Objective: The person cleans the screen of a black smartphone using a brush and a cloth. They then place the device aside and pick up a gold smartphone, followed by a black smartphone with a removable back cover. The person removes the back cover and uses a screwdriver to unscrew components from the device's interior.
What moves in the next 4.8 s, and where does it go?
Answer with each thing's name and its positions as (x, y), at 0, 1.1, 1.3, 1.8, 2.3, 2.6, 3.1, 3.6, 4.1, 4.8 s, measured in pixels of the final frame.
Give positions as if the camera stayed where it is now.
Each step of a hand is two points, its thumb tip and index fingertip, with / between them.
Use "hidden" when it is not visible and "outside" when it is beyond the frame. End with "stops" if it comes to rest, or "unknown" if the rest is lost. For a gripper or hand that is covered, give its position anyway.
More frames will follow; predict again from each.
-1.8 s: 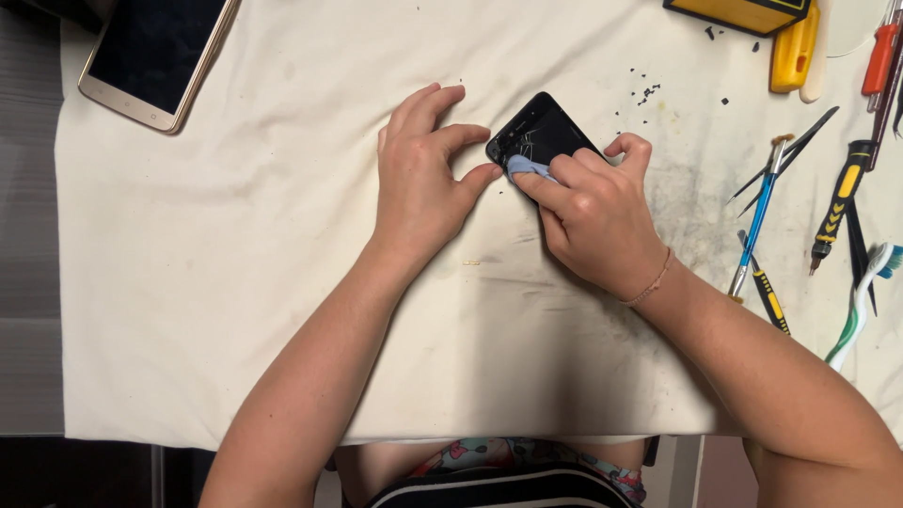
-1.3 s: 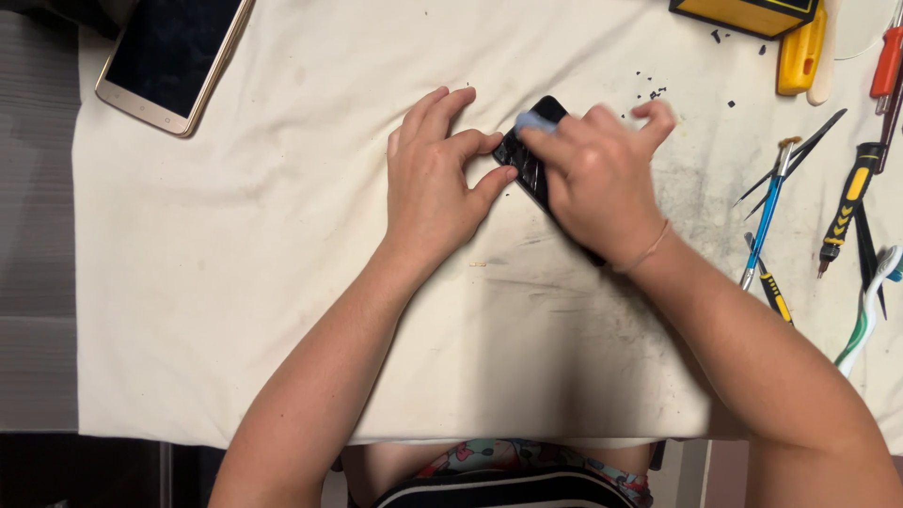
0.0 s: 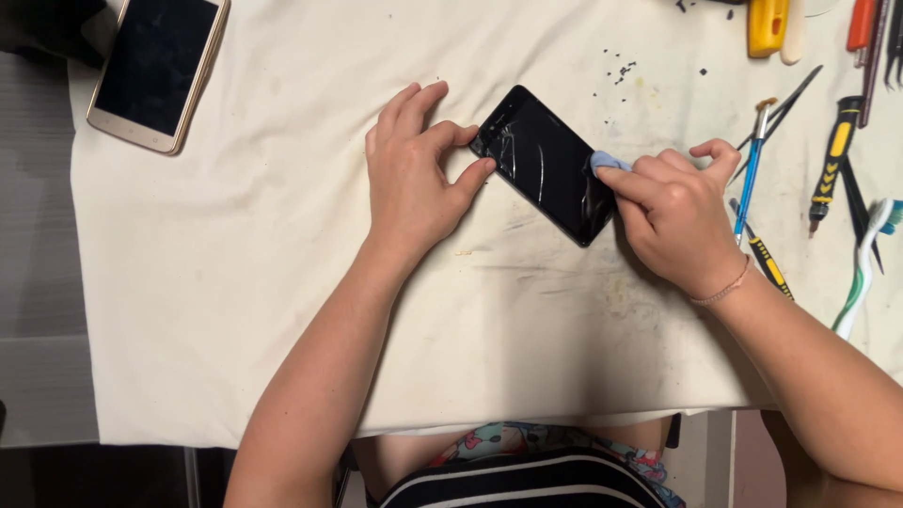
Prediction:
light blue cleaning cloth: (607, 162) (547, 192) (548, 184) (529, 180) (602, 231) (547, 167) (518, 138) (483, 159) (492, 173) (485, 171)
left hand: (492, 165)/(473, 143) (490, 165)/(471, 142) (491, 163)/(470, 144) (494, 171)/(449, 91) (493, 182)/(450, 92) (496, 175)/(467, 117) (472, 155)/(468, 137) (461, 156)/(453, 143) (466, 156)/(460, 144) (467, 152)/(466, 156)
right hand: (633, 181)/(597, 183) (530, 261)/(529, 192) (530, 249)/(525, 187) (529, 248)/(508, 186) (627, 214)/(604, 220) (552, 190)/(541, 146) (493, 191)/(513, 128) (452, 207)/(476, 129) (454, 240)/(486, 147) (477, 215)/(478, 136)

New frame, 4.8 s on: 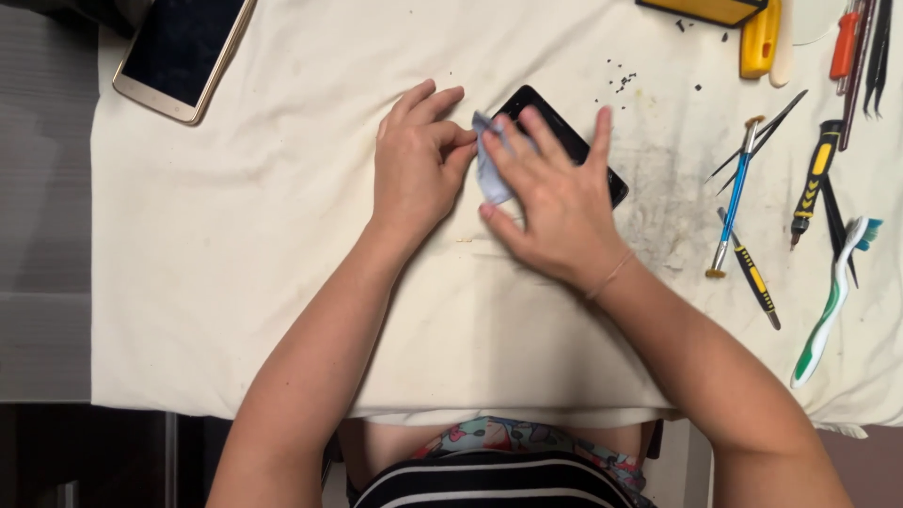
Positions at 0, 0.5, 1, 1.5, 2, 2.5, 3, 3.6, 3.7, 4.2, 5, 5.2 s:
black smartphone with cracked screen: (553, 152) (556, 153) (556, 153) (538, 159) (536, 160) (538, 162) (547, 142) (549, 147) (543, 155) (548, 157) (541, 160) (539, 160)
light blue cleaning cloth: (491, 161) (485, 162) (489, 165) (521, 134) (533, 125) (542, 141) (512, 173) (522, 183) (545, 154) (517, 208) (557, 154) (548, 136)
right hand: (481, 202)/(487, 128) (475, 211)/(479, 131) (483, 219)/(490, 128) (504, 198)/(511, 111) (510, 189)/(525, 102) (517, 204)/(532, 117) (508, 230)/(509, 145) (519, 232)/(521, 148) (535, 207)/(544, 123) (514, 263)/(514, 181) (552, 210)/(554, 129) (550, 189)/(540, 105)

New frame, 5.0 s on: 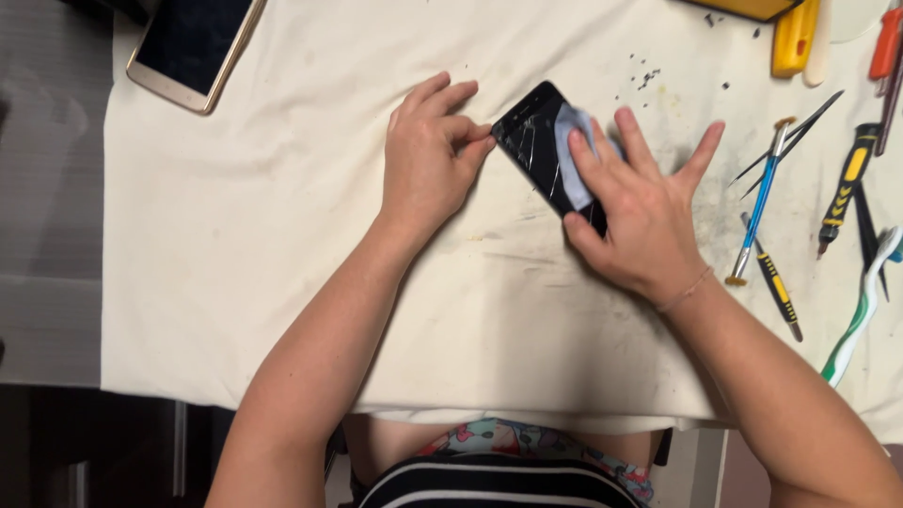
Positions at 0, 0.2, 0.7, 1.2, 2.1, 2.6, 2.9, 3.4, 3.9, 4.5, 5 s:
black smartphone with cracked screen: (556, 158) (554, 158) (560, 164) (564, 162) (577, 145) (584, 153) (597, 147) (591, 148) (573, 153) (587, 146) (580, 150)
light blue cleaning cloth: (573, 152) (564, 133) (558, 74) (582, 112) (589, 207) (646, 149) (527, 174) (532, 175) (612, 137) (542, 183) (619, 160)
left hand: (492, 140)/(487, 140) (496, 142)/(489, 140) (513, 151)/(482, 145) (516, 153)/(483, 145) (509, 167)/(484, 136) (542, 195)/(524, 148) (534, 222)/(514, 122) (536, 220)/(515, 127) (540, 221)/(514, 126) (538, 219)/(514, 124) (530, 221)/(515, 123)
right hand: (565, 210)/(570, 126) (564, 189)/(557, 101) (567, 96)/(542, 96) (589, 134)/(568, 131) (561, 262)/(576, 211) (593, 184)/(646, 128) (491, 231)/(528, 146) (496, 235)/(537, 153) (567, 171)/(614, 108) (504, 244)/(552, 164) (569, 203)/(617, 134)

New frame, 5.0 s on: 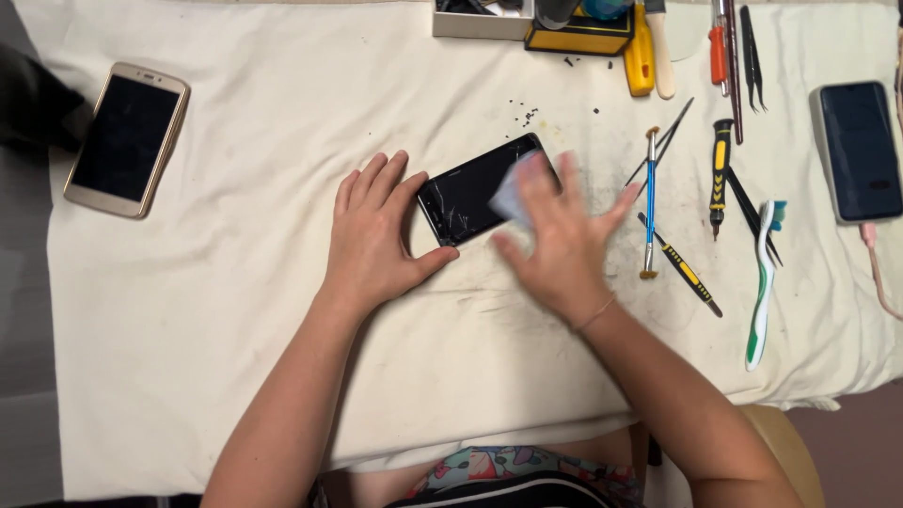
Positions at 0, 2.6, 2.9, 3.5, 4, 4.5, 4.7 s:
black smartphone with cracked screen: (484, 189) outside outside hidden hidden hidden hidden
light blue cleaning cloth: (516, 192) hidden (573, 130) (571, 186) (684, 213) (682, 214) (712, 211)
gold smartphone: (127, 140) (127, 140) (127, 140) (127, 140) (136, 135) (222, 155) (361, 139)
left hand: (455, 258)/(423, 176) outside outside outside (187, 175)/(143, 152) (236, 168)/(253, 154) (328, 146)/(391, 114)

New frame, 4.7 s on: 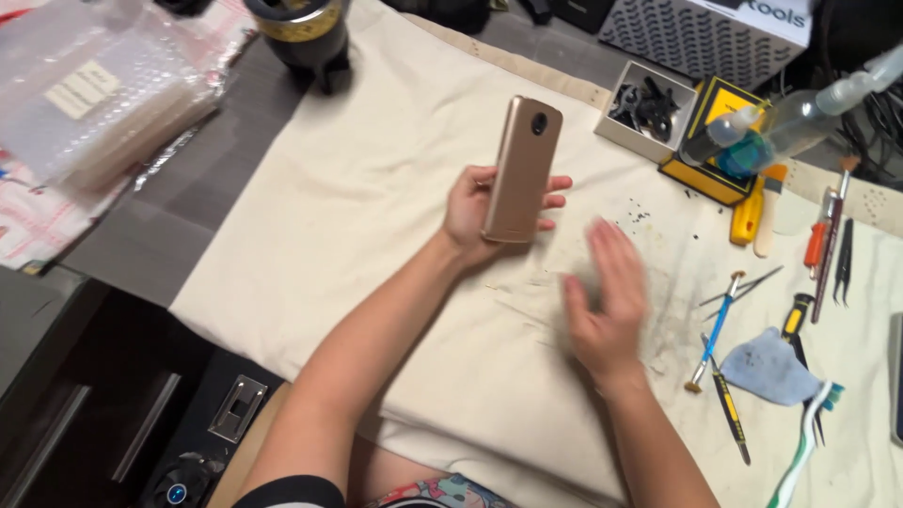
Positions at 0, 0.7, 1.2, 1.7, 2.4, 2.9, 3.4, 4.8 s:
gold smartphone: (522, 169) (535, 183) (540, 182) (537, 179) (536, 208) (548, 242) (562, 220) (571, 208)
yellow and black metal pry tool: (728, 404) (728, 404) (728, 404) (728, 404) (728, 404) (728, 404) (751, 408) (739, 245)
left hand: (493, 165)/(546, 165) (533, 181)/(534, 184) (546, 191)/(537, 180) (562, 213)/(539, 180) (536, 205)/(530, 205) (548, 227)/(538, 217) (540, 233)/(535, 179) (561, 238)/(588, 225)
right hand: (568, 271)/(592, 231) (534, 253)/(540, 220) (546, 259)/(548, 228) (556, 260)/(553, 227) (819, 409)/(851, 399) (839, 439)/(843, 433) (751, 420)/(760, 418) (706, 260)/(734, 245)

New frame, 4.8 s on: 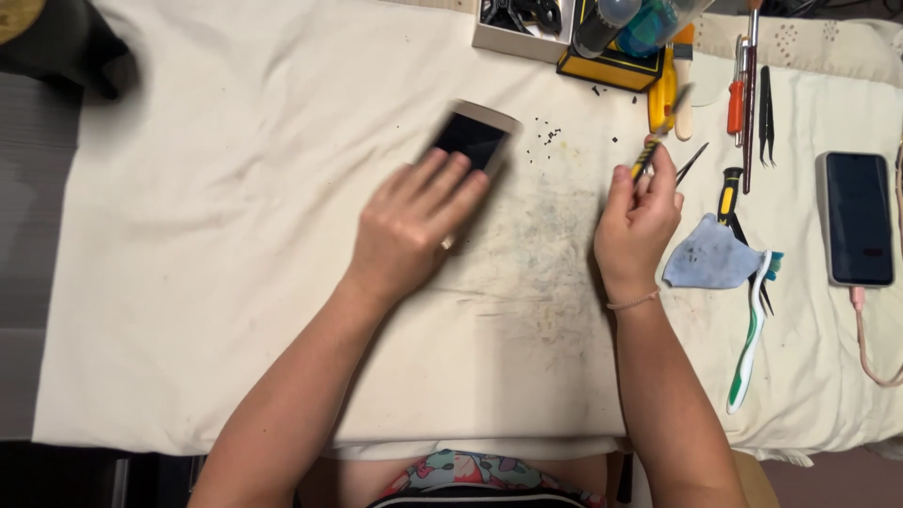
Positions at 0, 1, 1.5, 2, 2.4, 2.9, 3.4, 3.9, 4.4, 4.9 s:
black smartphone with cracked screen: hidden outside outside outside outside outside (545, 264) (538, 264) (509, 264) (515, 260)
gold smartphone: (459, 162) (365, 145) stops
yellow and black metal pry tool: (653, 145) (645, 199) (642, 225) stops
left hand: (458, 202)/(484, 177) outside unknown
right hand: (624, 171)/(649, 146) (586, 189)/(609, 162) (614, 157)/(576, 144) (565, 179)/(568, 164) (583, 156)/(572, 146) (550, 185)/(540, 183) (589, 277)/(584, 173) (586, 269)/(560, 198) (570, 266)/(538, 200) (572, 256)/(537, 199)

